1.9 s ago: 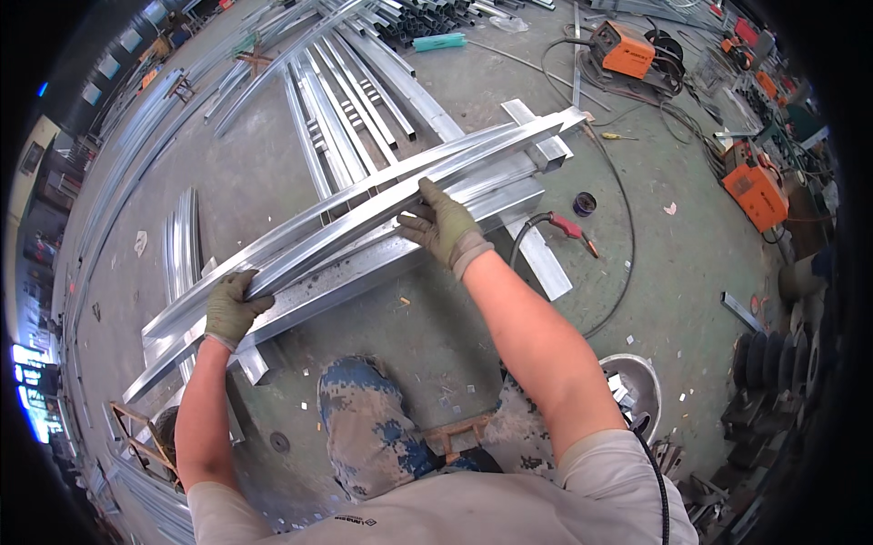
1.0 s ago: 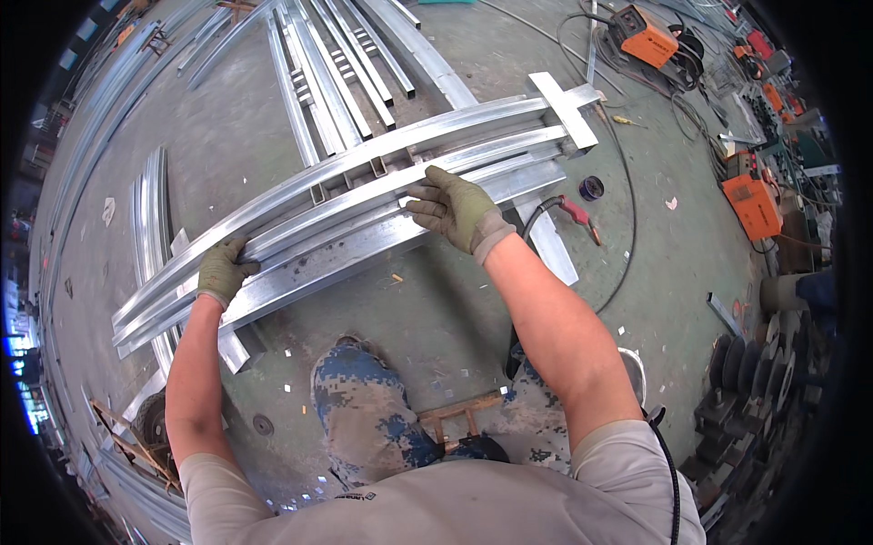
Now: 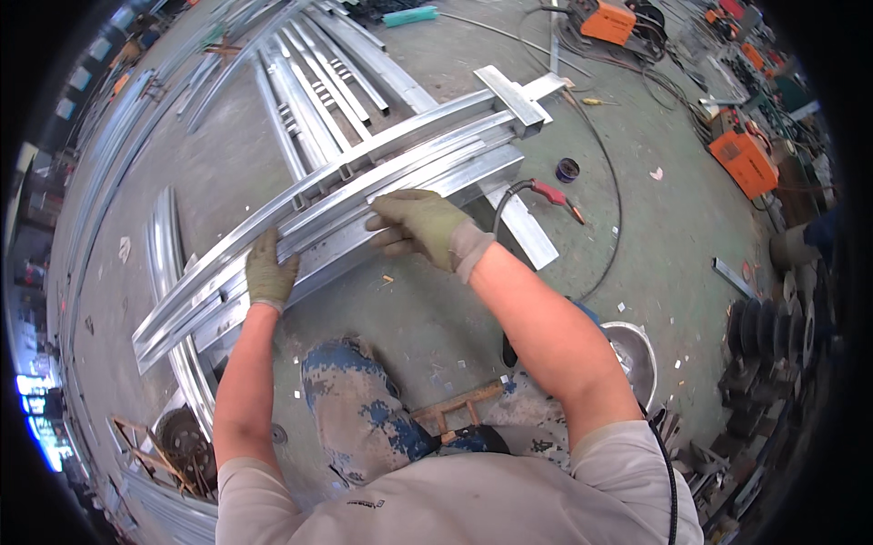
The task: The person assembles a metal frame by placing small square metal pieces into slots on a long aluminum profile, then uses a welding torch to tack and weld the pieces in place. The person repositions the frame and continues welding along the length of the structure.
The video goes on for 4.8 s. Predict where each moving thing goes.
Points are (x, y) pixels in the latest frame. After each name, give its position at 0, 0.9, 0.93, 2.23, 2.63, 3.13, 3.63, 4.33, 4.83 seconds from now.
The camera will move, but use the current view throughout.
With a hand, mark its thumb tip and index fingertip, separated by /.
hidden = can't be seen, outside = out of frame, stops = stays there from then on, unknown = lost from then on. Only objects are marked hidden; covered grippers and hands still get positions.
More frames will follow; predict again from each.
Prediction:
long silver metal rail: (331, 208) (302, 236) (301, 235) (331, 212) (312, 213) (325, 184) stops
left hand: (295, 256)/(275, 227) (323, 234)/(302, 223) (324, 234)/(303, 221) (314, 242)/(292, 219) (304, 252)/(291, 234) (286, 242)/(278, 224) (261, 249)/(253, 231) (261, 250)/(256, 236) (269, 244)/(265, 231)
right hand: (375, 201)/(374, 207) (419, 201)/(410, 205) (418, 203)/(409, 206) (403, 230)/(399, 234) (620, 225)/(602, 217) (610, 391)/(603, 397) (594, 393)/(611, 402) (571, 366)/(594, 373) (583, 380)/(586, 375)

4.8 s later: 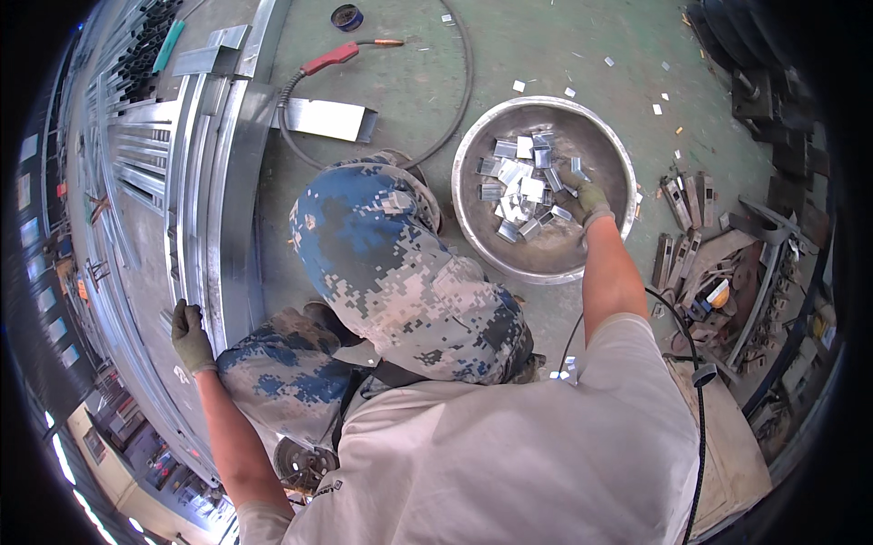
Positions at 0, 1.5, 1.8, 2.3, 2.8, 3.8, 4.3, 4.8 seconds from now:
handful of small metal pieces: (565, 173) (560, 216) (542, 165) (214, 216) (232, 259) (206, 255) (194, 256) (180, 264)
small square metal piece: hidden hidden hidden hidden hidden (203, 238) (195, 189) (191, 176)
left hand: (187, 306)/(183, 299) (192, 297)/(185, 288) (204, 264)/(182, 241) (201, 211)/(203, 174) (199, 249)/(222, 230) (175, 254)/(188, 246) (172, 256)/(186, 247) (166, 268)/(177, 255)
right hand: (560, 175)/(564, 167) (556, 216)/(555, 208) (543, 189)/(540, 149) (225, 266)/(208, 221) (229, 284)/(232, 243) (205, 267)/(207, 244) (187, 202)/(203, 186) (181, 184)/(193, 168)

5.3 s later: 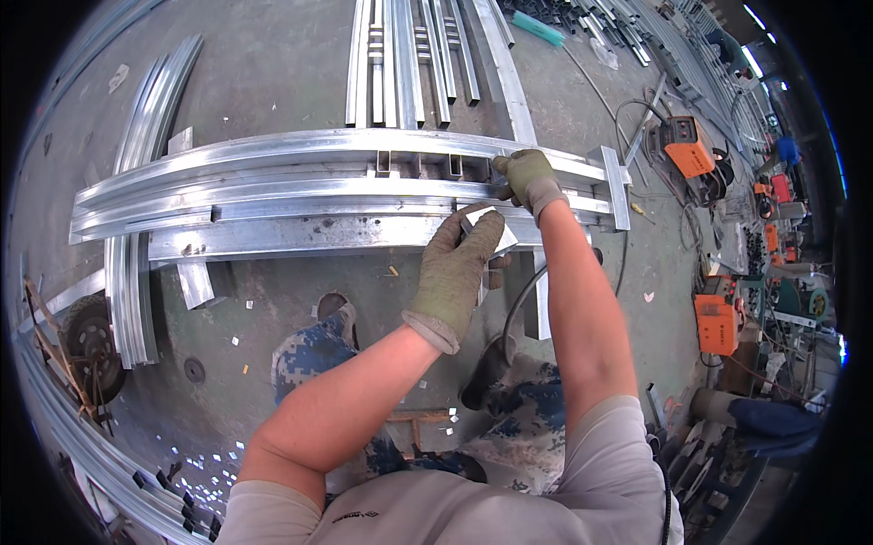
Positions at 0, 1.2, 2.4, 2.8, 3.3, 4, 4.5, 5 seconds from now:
handful of small metal pieces: (491, 234) (496, 224) (471, 221) (498, 230) (501, 234) (504, 227) (510, 233) (471, 222)
small square metal piece: hidden hidden (512, 184) (478, 167) (482, 167) (479, 166) (471, 171) (471, 171)
left hand: (496, 217)/(491, 214) (498, 207)/(496, 206) (466, 192)/(470, 192) (487, 203)/(489, 197) (498, 205)/(499, 198) (503, 205)/(504, 192) (503, 205)/(506, 196) (482, 203)/(476, 202)
right hand: (489, 161)/(500, 171) (493, 170)/(495, 187) (510, 173)/(513, 173) (475, 163)/(489, 165) (479, 168)/(496, 168) (465, 170)/(482, 179) (477, 176)/(470, 174) (475, 244)/(475, 207)

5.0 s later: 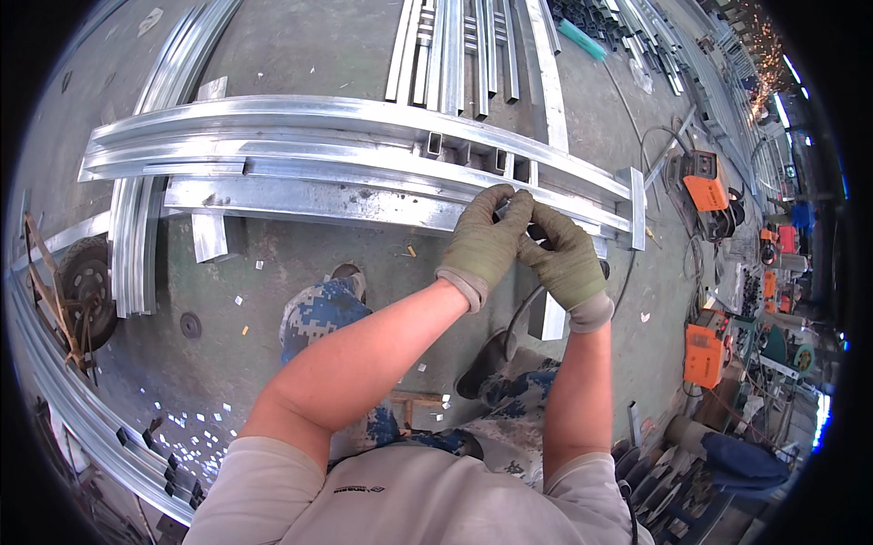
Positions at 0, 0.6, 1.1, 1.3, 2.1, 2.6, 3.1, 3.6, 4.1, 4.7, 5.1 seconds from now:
handful of small metal pieces: (510, 214) (501, 209) (537, 233) (546, 237) (536, 215) hidden hidden hidden hidden hidden hidden
small square metal piece: (532, 232) (497, 155) (487, 151) (495, 153) (477, 155) stops
small square metal piece: hidden hidden hidden hidden hidden hidden (495, 179) (465, 143) (459, 143) (454, 149) (446, 148)
left hand: (525, 198)/(517, 195) (525, 191)/(502, 165) (558, 229)/(549, 186) (566, 229)/(559, 187) (559, 210)/(551, 176) (516, 172)/(514, 156) (514, 166)/(501, 136) (561, 206)/(562, 165) (561, 201)/(558, 162) (561, 200)/(561, 168) (568, 245)/(566, 214)
right hand: (515, 235)/(518, 201) (504, 162)/(513, 154) (490, 149)/(495, 155) (497, 150)/(509, 148) (487, 175)/(491, 157) (510, 223)/(515, 199) (507, 209)/(502, 194) (461, 143)/(486, 134) (451, 150)/(475, 138) (444, 169)/(466, 153) (433, 221)/(441, 205)

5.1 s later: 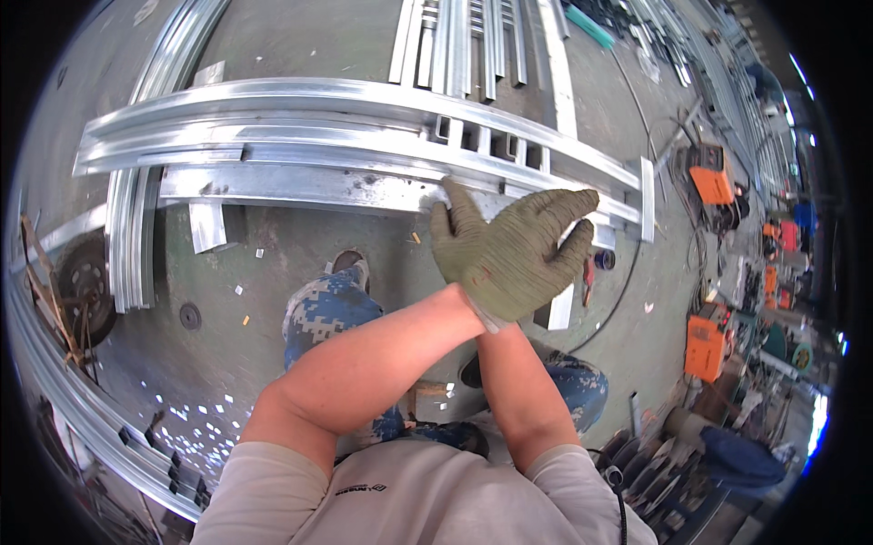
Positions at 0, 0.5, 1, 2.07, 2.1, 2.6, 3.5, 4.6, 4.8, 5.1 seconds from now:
red-handled welding torch: (589, 270) (589, 270) (589, 270) (662, 303) (671, 306) (538, 196) (631, 262) (563, 238) stops
left hand: (586, 236)/(584, 204) (557, 253)/(561, 234) (558, 260)/(559, 243) (566, 263)/(564, 249) (569, 264)/(567, 249) (579, 280)/(583, 252) (528, 277)/(519, 236) (516, 158)/(515, 112) (528, 161)/(524, 114) (524, 160)/(520, 113)
right hand: (443, 206)/(452, 190) (517, 297)/(517, 283) (551, 264)/(553, 265) (672, 294)/(668, 289) (682, 300)/(677, 292) (503, 336)/(500, 316) (632, 275)/(625, 249) (580, 222)/(554, 219) stops

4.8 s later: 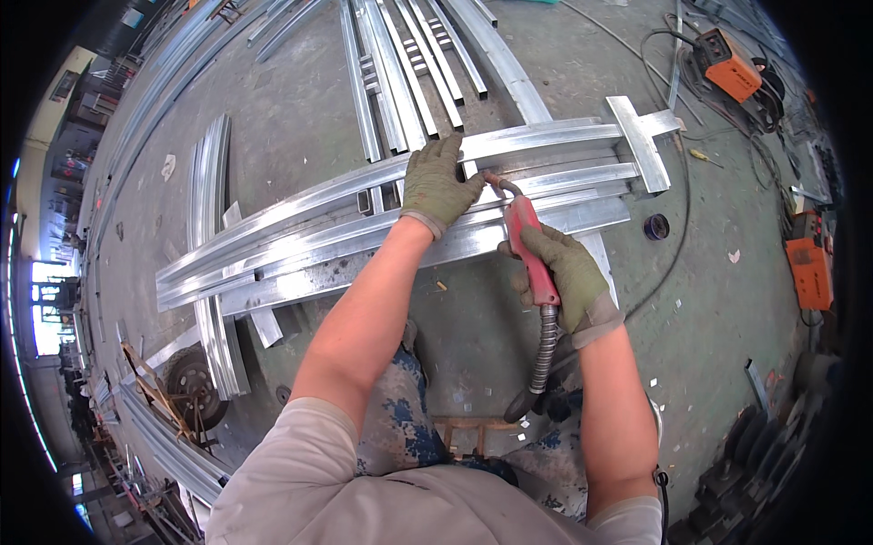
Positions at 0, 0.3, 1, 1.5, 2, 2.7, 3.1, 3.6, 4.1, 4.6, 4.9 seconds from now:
red-handled welding torch: (532, 248) (533, 247) (529, 252) (527, 252) (526, 253) (534, 250) (538, 247) (511, 258) stops
left hand: (480, 179)/(453, 136) (479, 178)/(452, 137) (480, 175)/(456, 138) (479, 176)/(457, 138) (478, 176)/(456, 136) (481, 177)/(458, 138) (462, 188)/(434, 137) (458, 186)/(427, 146) stops
right hand: (526, 228)/(516, 231) (529, 224)/(520, 226) (523, 230)/(512, 228) (519, 226)/(510, 226) (517, 227)/(509, 226) (523, 226)/(517, 224) (526, 222)/(517, 222) (493, 233)/(489, 237) (488, 232)/(486, 230) stops

